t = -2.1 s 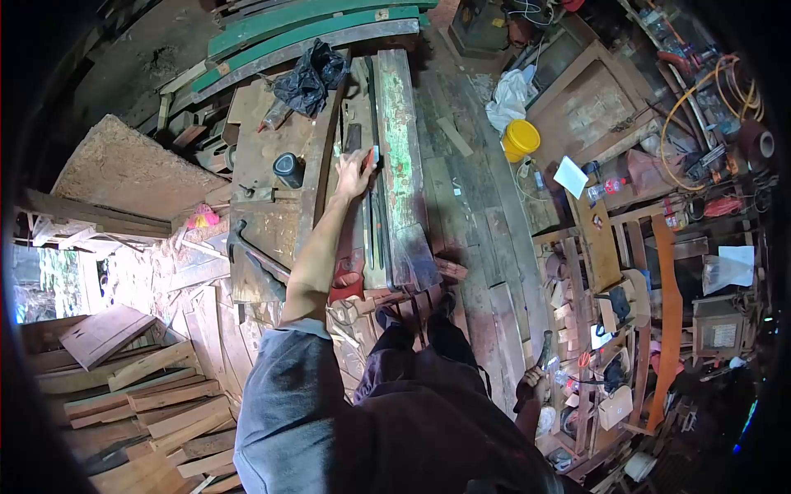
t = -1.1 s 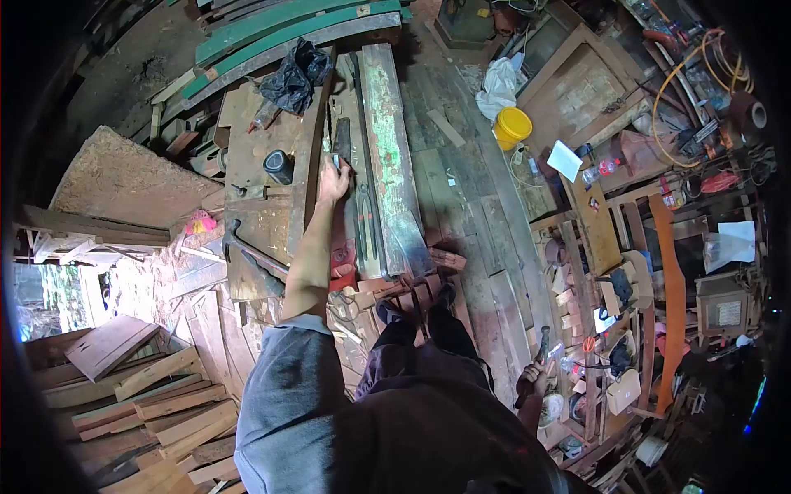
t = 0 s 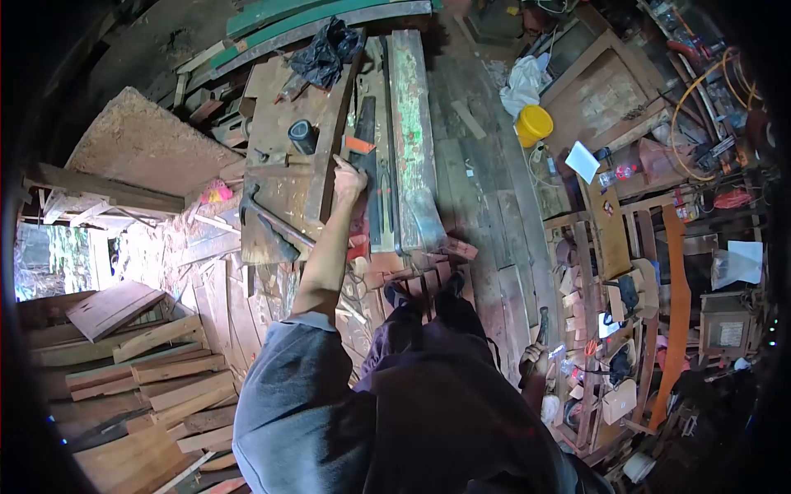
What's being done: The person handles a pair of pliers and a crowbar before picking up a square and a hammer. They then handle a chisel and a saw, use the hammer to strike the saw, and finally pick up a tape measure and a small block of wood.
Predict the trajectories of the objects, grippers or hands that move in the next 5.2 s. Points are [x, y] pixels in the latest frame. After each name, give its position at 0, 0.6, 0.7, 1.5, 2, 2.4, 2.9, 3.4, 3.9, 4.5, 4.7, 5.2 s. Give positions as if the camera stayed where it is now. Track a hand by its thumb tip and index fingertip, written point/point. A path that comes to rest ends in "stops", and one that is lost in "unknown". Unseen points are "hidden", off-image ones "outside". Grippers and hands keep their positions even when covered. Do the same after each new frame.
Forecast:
long dark claw hammer: [540, 336] [540, 333] [540, 334] [534, 323] [535, 314] [534, 312] [533, 313] [521, 320] [419, 199] [358, 193] [355, 187] [342, 197]
left hand: [365, 172]/[335, 156] [367, 185]/[360, 184] [365, 187]/[357, 187] [372, 254]/[331, 225] [378, 256]/[338, 233] [365, 241]/[342, 230] [384, 225]/[361, 213] [372, 219]/[349, 208] [383, 248]/[375, 245] [359, 247]/[359, 256] [352, 240]/[351, 244] [336, 230]/[331, 237]
right hand: [540, 344]/[542, 350] [538, 343]/[541, 350] [538, 343]/[541, 350] [532, 329]/[536, 338] [533, 322]/[538, 330] [529, 319]/[534, 328] [530, 321]/[533, 330] [521, 306]/[522, 314] [415, 208]/[418, 218] [349, 204]/[353, 214] [345, 199]/[351, 206] [355, 215]/[357, 221]

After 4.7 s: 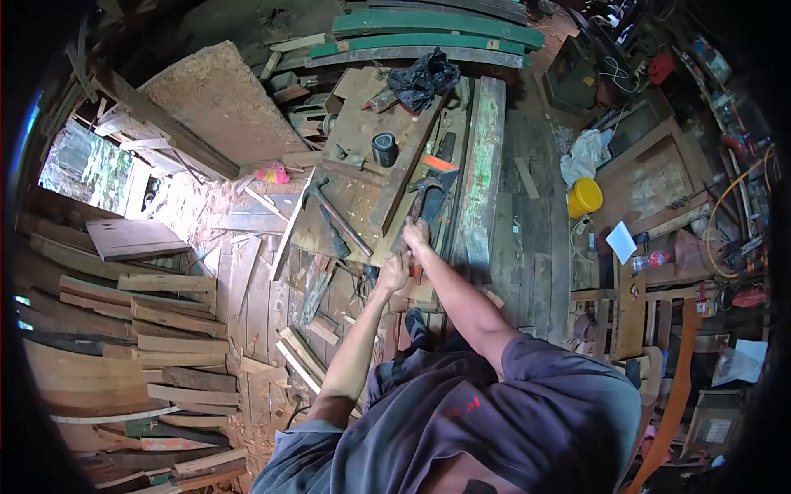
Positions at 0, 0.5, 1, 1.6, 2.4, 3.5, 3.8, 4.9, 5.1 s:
small green-painted wood block: [473, 249] [473, 249] [473, 249] [477, 258] [467, 260] [346, 207] [359, 201] stops
left hand: [408, 254]/[405, 259] [396, 241]/[388, 247] [386, 250]/[382, 254] [388, 262]/[382, 263] [445, 257]/[442, 267] [342, 194]/[335, 199] [358, 186]/[347, 194] [356, 220]/[348, 217] [358, 225]/[347, 223]
right hand: [408, 217]/[411, 225] [417, 233]/[416, 239] [465, 300]/[462, 304] [474, 278]/[497, 266] [462, 272]/[471, 267] [497, 322]/[495, 325] [510, 332]/[507, 334] stops

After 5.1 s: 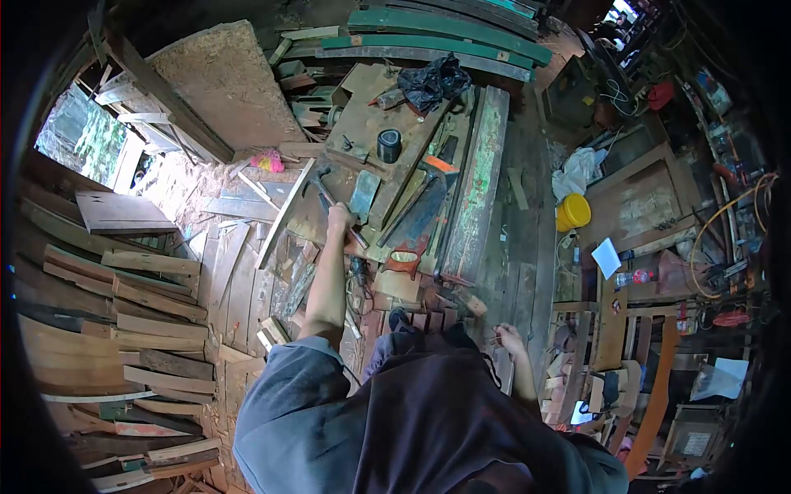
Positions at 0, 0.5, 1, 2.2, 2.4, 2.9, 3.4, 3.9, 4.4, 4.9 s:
left hand: [358, 217]/[346, 214] [362, 232]/[342, 202] [350, 240]/[317, 220] [379, 355]/[364, 355] [378, 394]/[367, 399] [418, 446]/[418, 443] [454, 468]/[455, 463] [418, 488]/[421, 484] [427, 457]/[429, 454] [423, 461]/[424, 460]
right hand: [498, 327]/[494, 329] [497, 334]/[492, 336] [493, 333]/[488, 336] [459, 318]/[460, 322] [443, 324]/[446, 328] [439, 346]/[442, 348] [450, 358]/[455, 359] [415, 446]/[421, 446] [389, 453]/[384, 448] [394, 453]/[385, 455]

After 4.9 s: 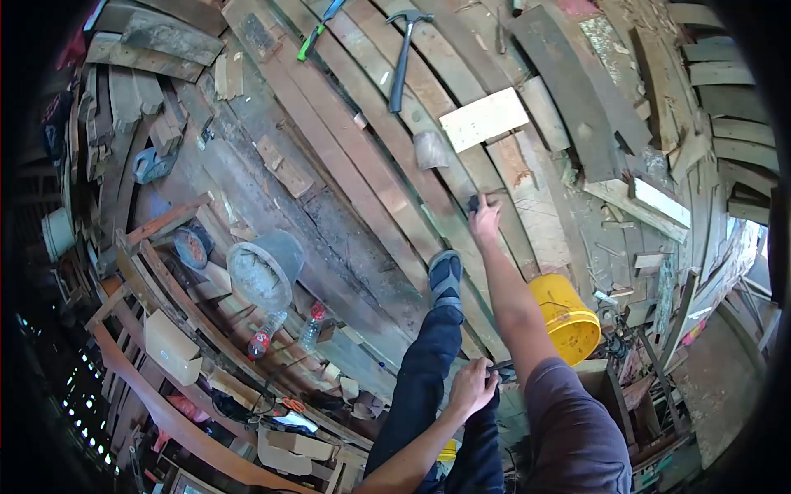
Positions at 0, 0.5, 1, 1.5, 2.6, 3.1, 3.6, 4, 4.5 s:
black tape measure: [477, 204] [523, 340] outside outside [76, 349] [117, 164] [278, 76] [289, 40] [292, 39]
left hand: [495, 373]/[487, 366] [503, 393]/[489, 381] outside outside [57, 346]/[63, 330] [88, 133]/[106, 140] [282, 61]/[270, 77] [300, 29]/[283, 42] [306, 25]/[291, 36]
right hand: [474, 212]/[482, 192] [529, 351]/[541, 333] outside outside [671, 329]/[652, 326] outside/[589, 7] [500, 23]/[511, 29] [495, 12]/[504, 18] [488, 23]/[490, 28]

